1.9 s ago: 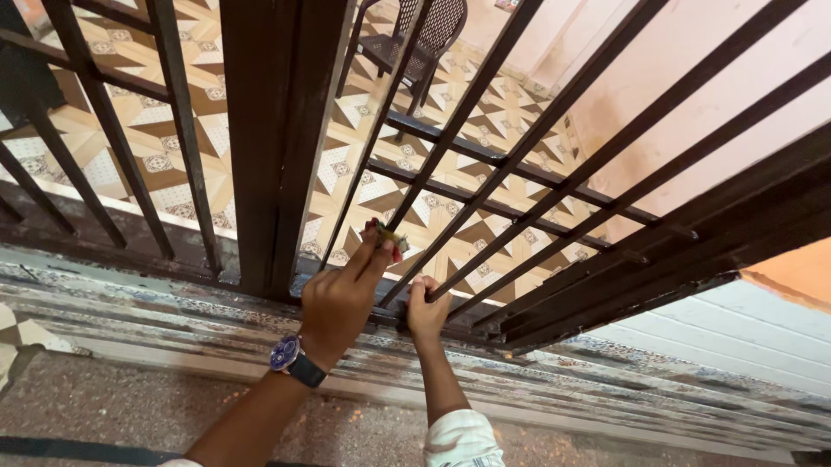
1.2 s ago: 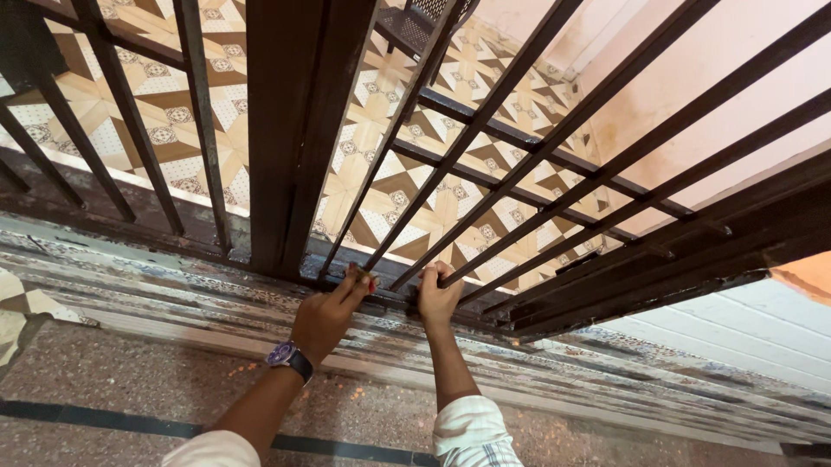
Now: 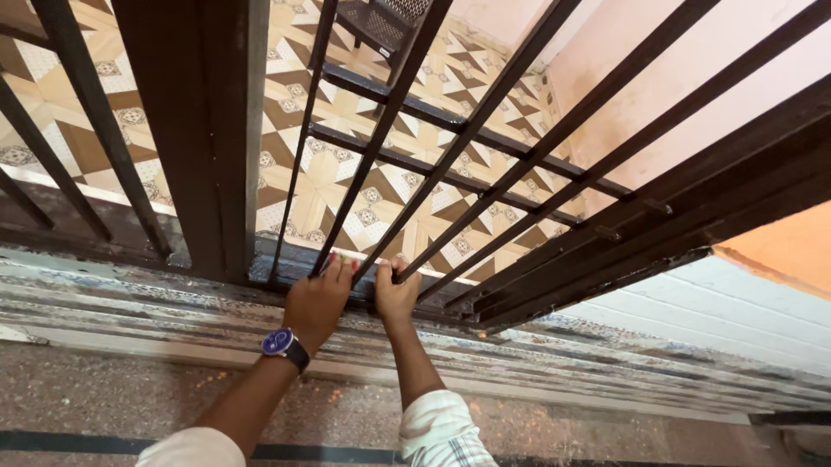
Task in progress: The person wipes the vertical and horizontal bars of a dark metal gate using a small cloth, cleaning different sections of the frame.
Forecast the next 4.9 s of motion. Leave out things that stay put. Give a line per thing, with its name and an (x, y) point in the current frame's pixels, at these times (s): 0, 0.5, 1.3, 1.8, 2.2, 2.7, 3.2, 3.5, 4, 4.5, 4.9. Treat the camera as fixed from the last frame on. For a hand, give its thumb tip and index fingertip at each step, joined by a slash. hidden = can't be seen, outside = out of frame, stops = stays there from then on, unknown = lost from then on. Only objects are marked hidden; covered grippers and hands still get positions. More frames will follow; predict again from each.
small multicolored cleaning cloth: (341, 263) (337, 260) (336, 271) (280, 362) (253, 344) (264, 310) (274, 278) (276, 278) (279, 277) (281, 285) (278, 287)
left hand: (339, 282)/(346, 264) (338, 272)/(339, 267) (338, 292)/(350, 277) (276, 365)/(295, 352) (238, 339)/(243, 315) (226, 268)/(231, 218) (277, 195)/(268, 220) (283, 194)/(276, 219) (283, 186)/(276, 213) stops
right hand: (386, 261)/(384, 276) (381, 260)/(379, 276) (386, 259)/(383, 274) (292, 362)/(306, 336) (270, 347)/(267, 344) (269, 284)/(275, 263) (249, 299)/(258, 290) (265, 290)/(264, 288) (265, 311)/(265, 283) stops

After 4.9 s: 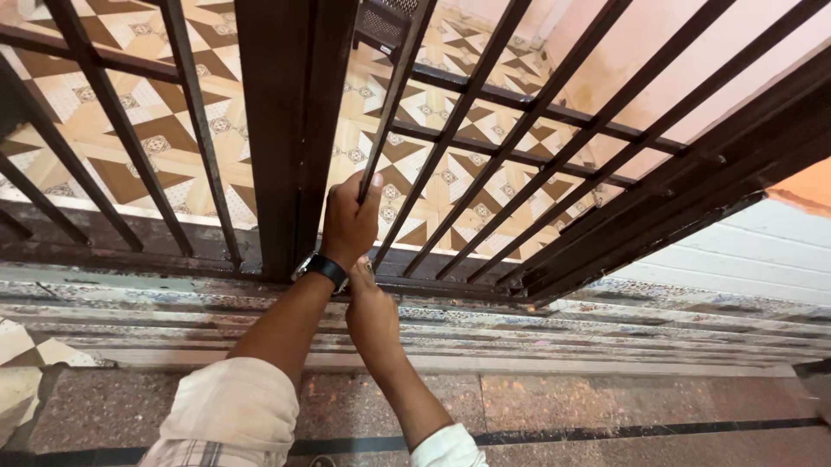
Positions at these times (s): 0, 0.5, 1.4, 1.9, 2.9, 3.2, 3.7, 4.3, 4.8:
small multicolored cleaning cloth: (365, 269) (358, 277) (347, 273) (346, 270) (353, 227) (369, 187) (378, 170) (373, 155) (378, 166)
left hand: (379, 173)/(373, 196) (380, 175)/(375, 200) (383, 193)/(391, 212) (378, 195)/(396, 195) (324, 175)/(360, 154) (324, 173)/(369, 159) (325, 175)/(372, 167) (330, 173)/(380, 185) (336, 173)/(380, 186)
right hand: (361, 291)/(352, 261) (364, 279)/(359, 261) (348, 269)/(336, 267) (349, 263)/(337, 256) (348, 232)/(338, 222) (362, 204)/(363, 182) (371, 180)/(358, 170) (369, 167)/(361, 147) (366, 177)/(362, 158)

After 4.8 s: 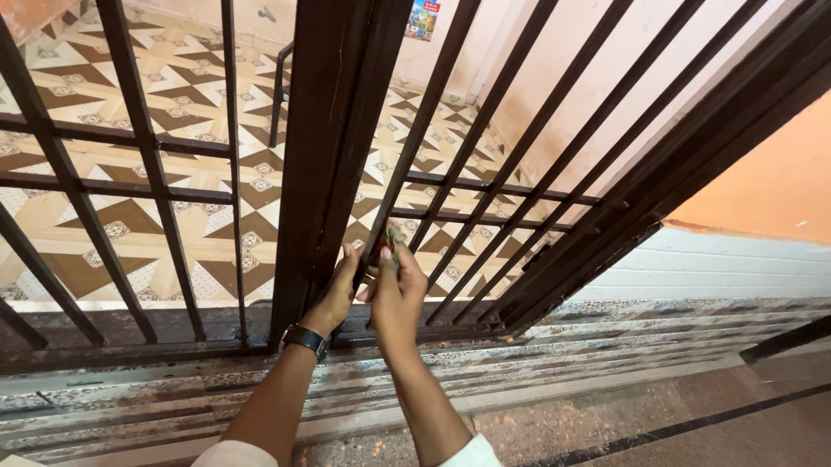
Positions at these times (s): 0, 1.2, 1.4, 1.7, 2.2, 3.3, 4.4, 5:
small multicolored cleaning cloth: (393, 239) (406, 206) (413, 220) (399, 230) (406, 230) (423, 175) (401, 218) (413, 175)
right hand: (386, 249)/(378, 234) (419, 222)/(403, 195) (419, 249)/(402, 220) (419, 238)/(403, 210) (420, 243)/(413, 211) (432, 218)/(413, 183) (394, 235)/(392, 206) (396, 194)/(393, 171)

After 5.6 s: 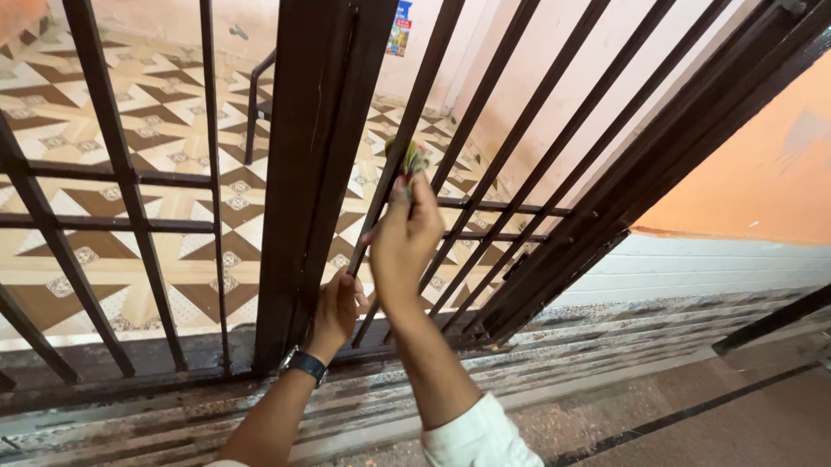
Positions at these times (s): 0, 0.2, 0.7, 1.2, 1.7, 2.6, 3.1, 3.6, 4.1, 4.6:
small multicolored cleaning cloth: (409, 158) (427, 104) (401, 215) (390, 226) (381, 254) (365, 313) (350, 351) (324, 411) (356, 356) (345, 359)
left hand: (350, 276)/(357, 290) (348, 275)/(356, 292) (350, 283)/(361, 291) (347, 282)/(356, 294) (344, 286)/(355, 301) (339, 318)/(343, 289) (332, 362)/(332, 338) (324, 401)/(331, 407) (308, 445)/(312, 437) (300, 459)/(305, 455)
right hand: (399, 180)/(395, 152) (427, 127)/(426, 93) (391, 236)/(403, 204) (381, 239)/(370, 232) (371, 268)/(369, 245) (357, 325)/(353, 311) (349, 363)/(340, 361) (337, 413)/(325, 412) (358, 364)/(364, 348) (342, 365)/(338, 354)

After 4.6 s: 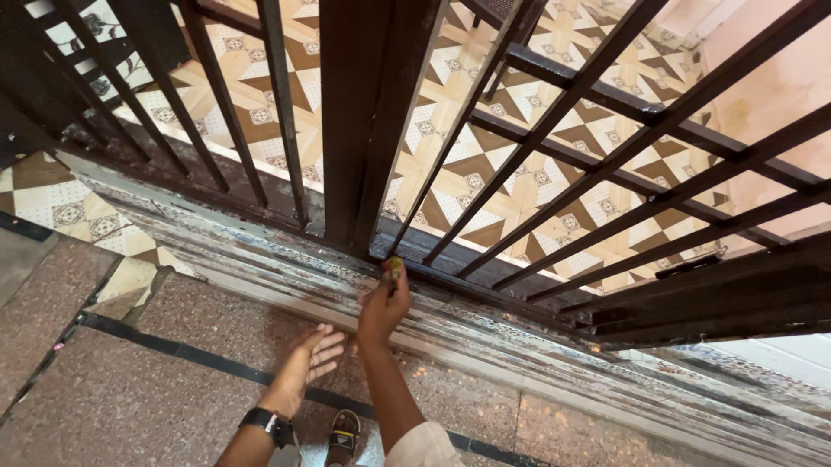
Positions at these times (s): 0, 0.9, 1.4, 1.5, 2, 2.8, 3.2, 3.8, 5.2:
small multicolored cleaning cloth: (393, 269) (331, 289) (349, 262) (357, 255) (375, 250) (369, 250) (370, 252) (371, 251) (397, 201)
left hand: (322, 329)/(333, 328) (333, 285)/(337, 275) (353, 257)/(350, 256) (359, 258)/(358, 244) (376, 256)/(380, 242) (369, 264)/(374, 241) (372, 265)/(377, 240) (375, 265)/(375, 235) (392, 223)/(395, 177)
right hand: (388, 273)/(390, 260) (397, 298)/(407, 285) (451, 233)/(442, 230) (449, 233)/(440, 249) (454, 238)/(446, 252) (452, 238)/(444, 255) (452, 239)/(445, 255) (456, 241)/(450, 254) (460, 240)/(450, 256)

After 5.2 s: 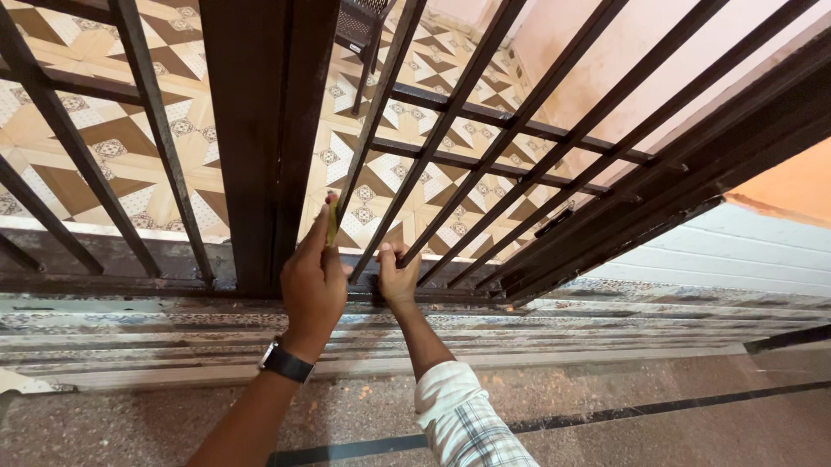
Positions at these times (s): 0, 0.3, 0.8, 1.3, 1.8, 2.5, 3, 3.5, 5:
small multicolored cleaning cloth: (332, 222) (314, 272) (323, 248) (334, 227) (317, 258) (321, 253) (322, 253) (338, 222) (349, 175)
left hand: (332, 244)/(325, 200) (316, 285)/(311, 252) (319, 265)/(318, 223) (334, 248)/(327, 206) (321, 273)/(320, 242) (324, 269)/(321, 235) (321, 272)/(312, 229) (333, 244)/(330, 200) (351, 199)/(336, 147)

